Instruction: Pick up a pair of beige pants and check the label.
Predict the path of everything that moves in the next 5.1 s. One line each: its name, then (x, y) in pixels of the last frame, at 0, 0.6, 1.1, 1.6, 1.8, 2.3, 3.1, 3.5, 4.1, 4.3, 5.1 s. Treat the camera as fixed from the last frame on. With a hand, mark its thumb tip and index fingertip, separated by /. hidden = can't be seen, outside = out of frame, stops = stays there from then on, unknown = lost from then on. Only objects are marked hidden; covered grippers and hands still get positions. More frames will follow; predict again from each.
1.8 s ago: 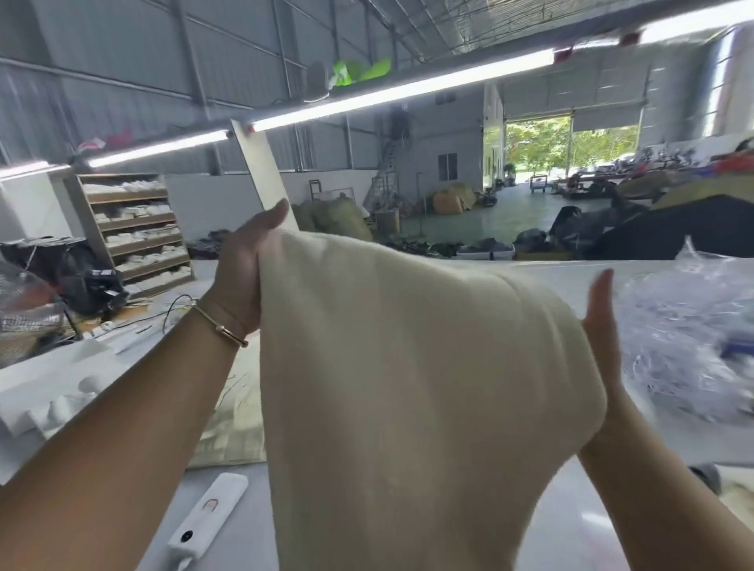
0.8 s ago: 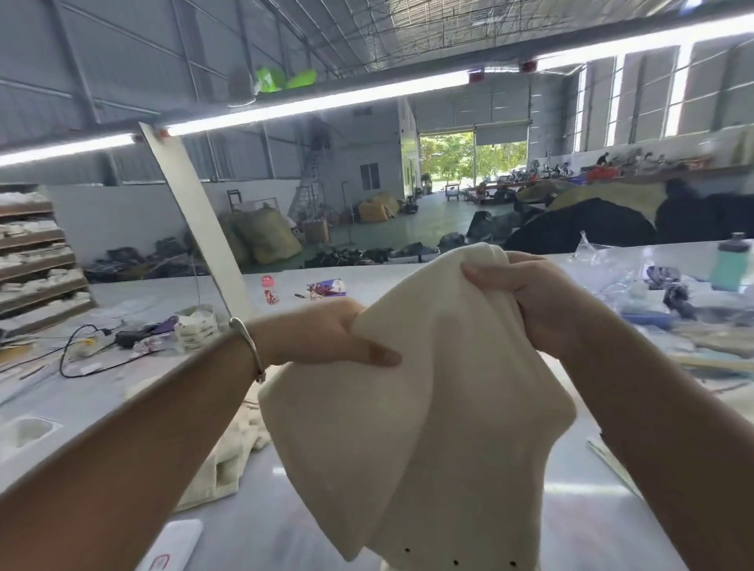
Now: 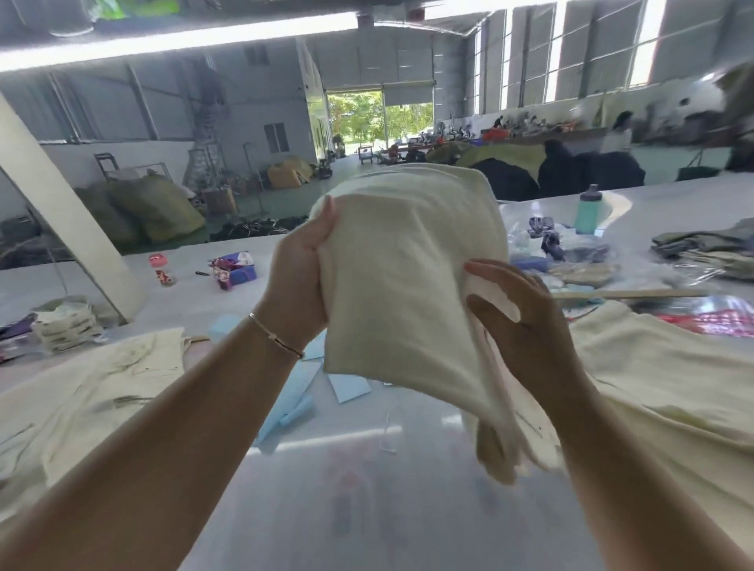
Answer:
beige pants: (418, 306) (335, 525) (335, 519) (321, 507) (326, 506) (321, 498) (350, 492) (349, 548) stops
blue sticker backing strip: (289, 394) (289, 394) (289, 394) (289, 394) (289, 394) (289, 394) (289, 394) (289, 394) (289, 394) (178, 373) (142, 362)
white size sticker: hidden hidden hidden hidden hidden hidden hidden hidden (210, 387) (210, 387) (197, 377)
left hand: (339, 201)/(381, 208) (198, 543)/(190, 557) (202, 525)/(182, 501) (400, 465)/(397, 482) (391, 460)/(384, 483) (364, 444)/(368, 436) (447, 467)/(427, 446) (357, 434)/(361, 444) (194, 454)/(197, 453) (181, 435)/(184, 435) (157, 353)/(169, 349)
right hand: (467, 298)/(462, 266) (355, 530)/(354, 495) (430, 488)/(469, 480) (388, 481)/(391, 466) (391, 485)/(403, 468) (440, 486)/(423, 466) (452, 494)/(426, 462) (452, 424)/(451, 419) (234, 378)/(248, 362) (227, 381)/(244, 373) (205, 376)/(199, 363)

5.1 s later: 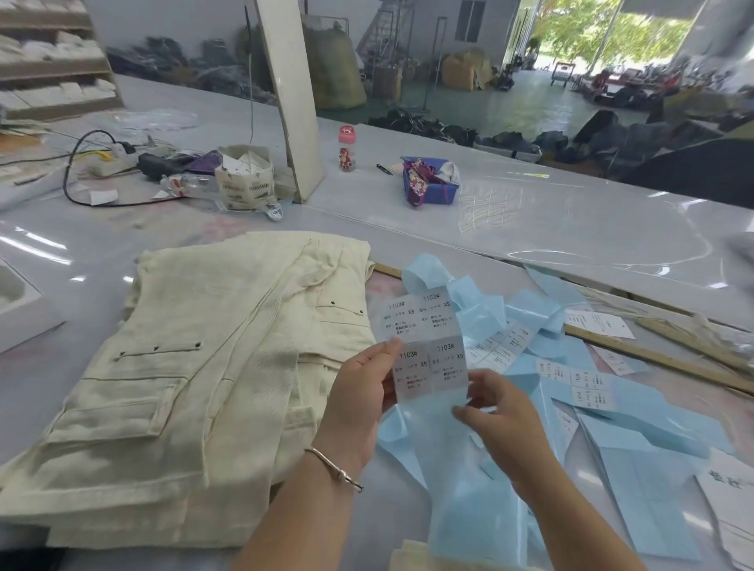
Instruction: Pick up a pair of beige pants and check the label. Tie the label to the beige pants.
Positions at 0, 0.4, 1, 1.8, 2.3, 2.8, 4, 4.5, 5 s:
blue sticker backing strip: (448, 436) (451, 448) (443, 447) (495, 446) stops
white size sticker: (411, 370) (421, 378) (410, 384) (613, 509) (692, 538) (692, 448) (649, 434) outside outside
white paper hang tag: (733, 500) (733, 500) (733, 500) (733, 500) (733, 500) (732, 508) outside outside outside
left hand: (399, 339)/(422, 343) (406, 349)/(432, 354) (402, 356)/(419, 354) (657, 534)/(665, 539) outside outside outside/(745, 458) outside outside
right hand: (454, 410)/(451, 381) (421, 374)/(424, 352) (420, 399)/(427, 401) (708, 526)/(706, 527) outside (724, 499)/(744, 470) outside outside outside

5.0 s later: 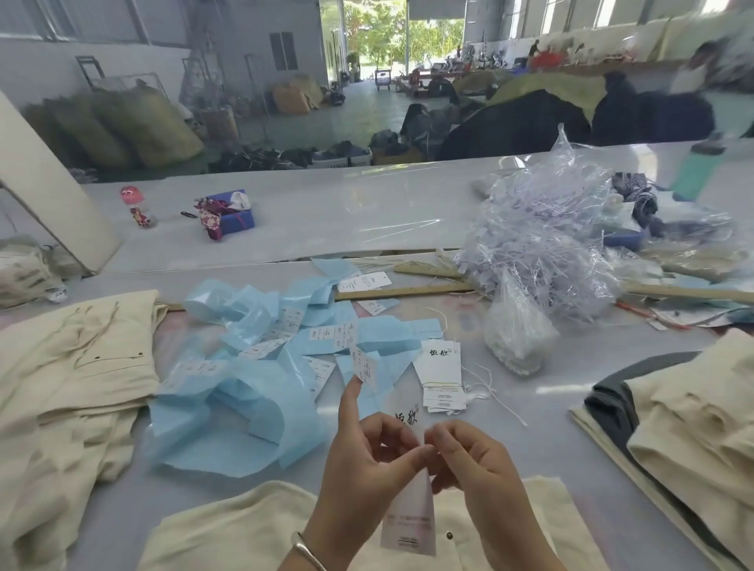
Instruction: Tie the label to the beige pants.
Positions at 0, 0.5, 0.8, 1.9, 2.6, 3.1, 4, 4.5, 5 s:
white size sticker: (364, 367) (274, 435) (265, 488) (325, 555) (387, 568) outside (406, 505) (395, 526) outside
white paper hang tag: (409, 483) outside outside (330, 555) (388, 570) outside (409, 497) (396, 518) outside
white tag string: hidden hidden hidden hidden hidden hidden (477, 372) (447, 400) (352, 519)
left hand: (444, 454)/(368, 366) (336, 541)/(278, 434) (260, 561)/(260, 499) outside/(281, 476) outside/(329, 490) (428, 557)/(429, 565) (403, 463)/(394, 486) (381, 457)/(388, 452) (338, 509)/(347, 540)
right hand: (434, 434)/(421, 454) (367, 560)/(356, 488) outside/(349, 517) outside/(359, 490) (387, 528)/(410, 491) (451, 532)/(455, 525) (483, 365)/(490, 375) (449, 410)/(447, 401) (360, 517)/(367, 533)

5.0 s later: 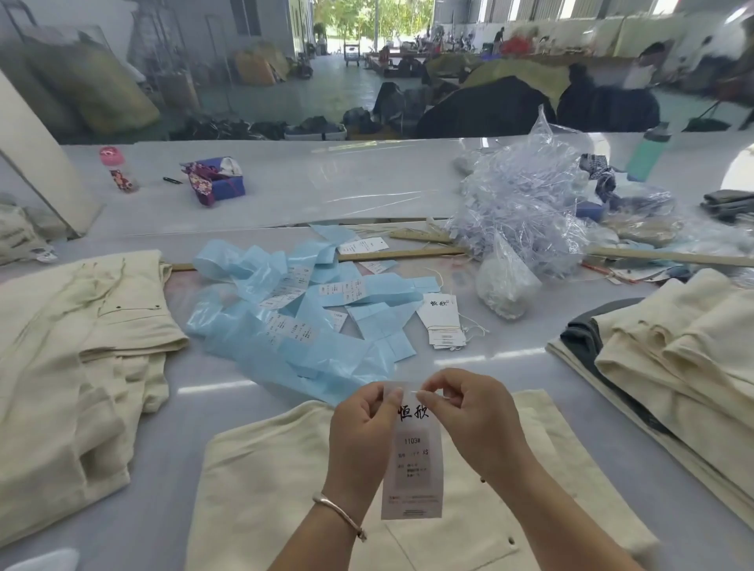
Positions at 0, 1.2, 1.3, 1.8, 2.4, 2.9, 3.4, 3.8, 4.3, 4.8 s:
beige pants: (395, 518) (395, 518) (395, 518) (395, 518) (369, 515) (378, 518) (393, 512) (402, 512) (425, 516) (425, 516)
white size sticker: (413, 459) (553, 505) (566, 506) hidden hidden hidden hidden hidden hidden hidden
white paper hang tag: (412, 456) (538, 482) (547, 487) (580, 458) (611, 431) (599, 430) (599, 430) (599, 430) (585, 436) (589, 450)
white tag string: (412, 392) (565, 398) (597, 404) (701, 336) (613, 479) (600, 479) (595, 480) (596, 477) (590, 496) (584, 456)
left hand: (397, 390)/(410, 405) (559, 394)/(562, 378) (592, 394)/(598, 378) (546, 471)/(551, 461) (556, 503)/(563, 512) (551, 517)/(555, 503) (544, 510)/(549, 511) (544, 507)/(559, 510) (537, 470)/(543, 474) (579, 454)/(589, 465)
right hand: (417, 391)/(426, 399) (568, 408)/(570, 372) (590, 402)/(588, 393) (705, 335)/(700, 326) (568, 521)/(594, 534) (567, 505)/(562, 514) (563, 500)/(543, 497) (548, 496)/(542, 498) (582, 462)/(578, 443) (580, 452)/(584, 455)

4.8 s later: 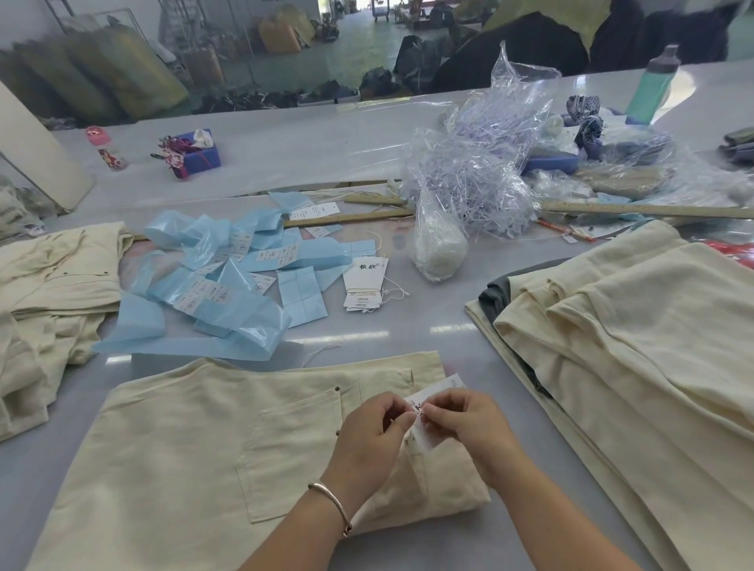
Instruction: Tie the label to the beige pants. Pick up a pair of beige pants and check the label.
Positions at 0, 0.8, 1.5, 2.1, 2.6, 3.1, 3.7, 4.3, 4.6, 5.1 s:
beige pants: (259, 459) (259, 459) (259, 459) (251, 465) (160, 483) (383, 391) outside outside hidden hidden
beige pants: (41, 294) (41, 294) (41, 294) (41, 294) (41, 294) (41, 294) (41, 294) (41, 294) (41, 294) outside
white paper hang tag: (434, 410) (424, 447) (430, 455) (457, 451) (426, 488) hidden hidden hidden hidden hidden
white tag string: (418, 414) (428, 428) (413, 428) hidden hidden hidden hidden hidden hidden hidden
left hand: (411, 412)/(411, 422) (416, 408)/(412, 420) (415, 413)/(397, 419) (140, 468)/(127, 451) (57, 446)/(57, 440) (249, 245)/(240, 254) (710, 269)/(701, 236) (475, 290)/(480, 284) (93, 300)/(81, 309) outside
right hand: (424, 411)/(422, 414) (414, 409)/(413, 407) (412, 420)/(413, 416) (292, 429)/(326, 350) (283, 413)/(305, 393) (643, 418)/outside outside (561, 264)/(566, 264) (201, 233)/(208, 238) outside

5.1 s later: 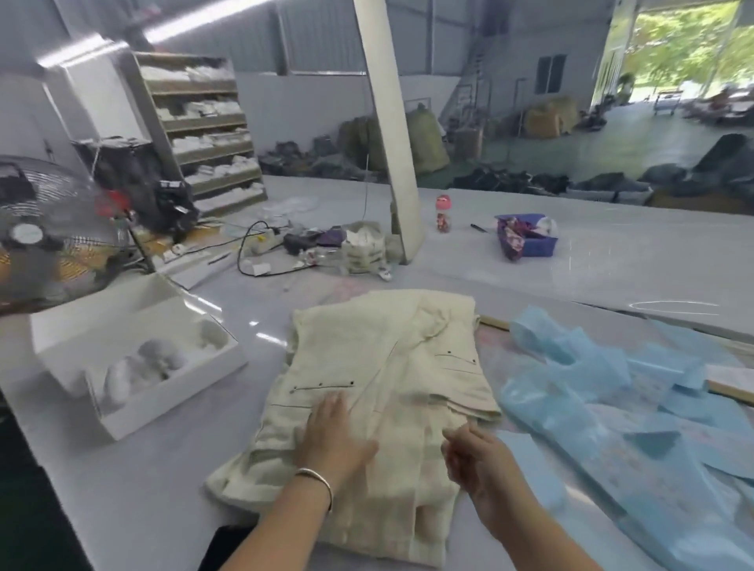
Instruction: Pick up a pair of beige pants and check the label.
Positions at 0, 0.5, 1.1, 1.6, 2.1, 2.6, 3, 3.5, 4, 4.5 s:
beige pants: (353, 383) (345, 376) (340, 371) (336, 388) (363, 406) (532, 497) hidden outside outside outside
left hand: (377, 433)/(347, 395) (352, 404)/(347, 389) (369, 396)/(347, 384) (383, 460)/(366, 451) (297, 350)/(324, 364) (413, 385)/(435, 396) unknown
right hand: (440, 437)/(463, 443) (379, 402)/(384, 406) (379, 424)/(365, 408) (367, 366)/(359, 377) (396, 362)/(389, 360) (616, 487)/(599, 481) unknown

